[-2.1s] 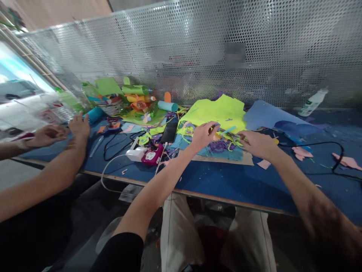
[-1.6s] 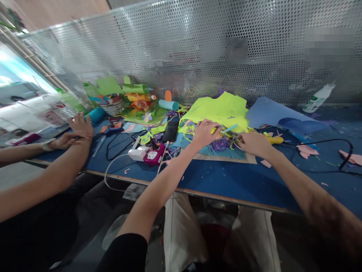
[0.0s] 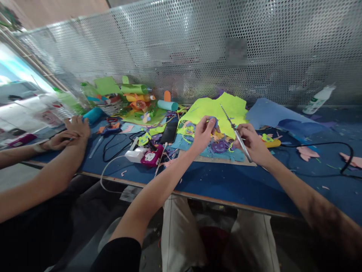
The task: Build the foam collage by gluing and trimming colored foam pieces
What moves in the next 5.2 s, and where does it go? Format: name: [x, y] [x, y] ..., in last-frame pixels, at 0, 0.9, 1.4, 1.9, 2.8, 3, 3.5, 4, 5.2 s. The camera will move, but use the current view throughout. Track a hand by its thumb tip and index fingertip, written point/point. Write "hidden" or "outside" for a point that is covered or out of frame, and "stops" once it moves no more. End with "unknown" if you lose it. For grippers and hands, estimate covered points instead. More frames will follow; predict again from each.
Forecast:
metal scissors: [235, 131] [237, 127] hidden hidden [229, 138] [230, 137] [233, 137] [235, 138] [237, 139]
small blue-violet foam piece: [213, 121] [214, 124] [219, 129] [220, 129] [220, 129] [219, 130] [219, 130] [221, 130] [224, 134]
left hand: [216, 119]/[215, 125] [214, 119]/[215, 126] [220, 124]/[219, 130] [222, 125]/[218, 132] [222, 125]/[219, 133] [221, 124]/[218, 132] [222, 125]/[218, 132] [222, 126]/[220, 135] [228, 130]/[222, 140]
right hand: [231, 143]/[240, 143] [238, 140]/[240, 142] unknown

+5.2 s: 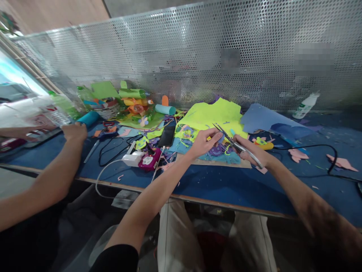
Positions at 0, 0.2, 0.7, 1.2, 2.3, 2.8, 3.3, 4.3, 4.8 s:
metal scissors: [233, 142] [233, 142] [233, 142] [234, 135] [229, 144] stops
small blue-violet foam piece: [221, 138] [221, 138] [220, 137] [221, 138] [214, 126] [222, 136] [224, 143] [220, 169] [220, 169]
left hand: [224, 134]/[219, 143] [224, 134]/[219, 143] [223, 133]/[218, 142] [223, 135]/[222, 140] [215, 127]/[213, 121] [224, 139]/[222, 137] [227, 149]/[224, 145] [215, 146]/[216, 145] [219, 152]/[219, 146]

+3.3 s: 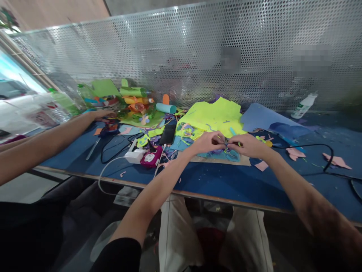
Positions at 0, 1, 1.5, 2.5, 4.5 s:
metal scissors: [227, 141] [229, 142] [229, 140] [255, 121] hidden
small blue-violet foam piece: [224, 141] [219, 167] stops
purple foam scrap: [216, 148] [216, 148] [216, 145] [212, 131] hidden
left hand: [227, 147]/[224, 143] [215, 144]/[216, 143] [219, 150]/[219, 144] [212, 132]/[209, 130] [202, 134]/[204, 129]
right hand: [228, 147]/[229, 150] [231, 149]/[232, 143] [231, 150]/[235, 141] [247, 127]/[258, 124] unknown

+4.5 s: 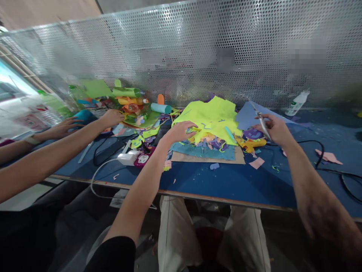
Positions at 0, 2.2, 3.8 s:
large neon green foam sheet: [209, 117] [211, 116] [212, 111]
left hand: [197, 134]/[199, 129] [191, 126]/[188, 131] [201, 137]/[200, 133]

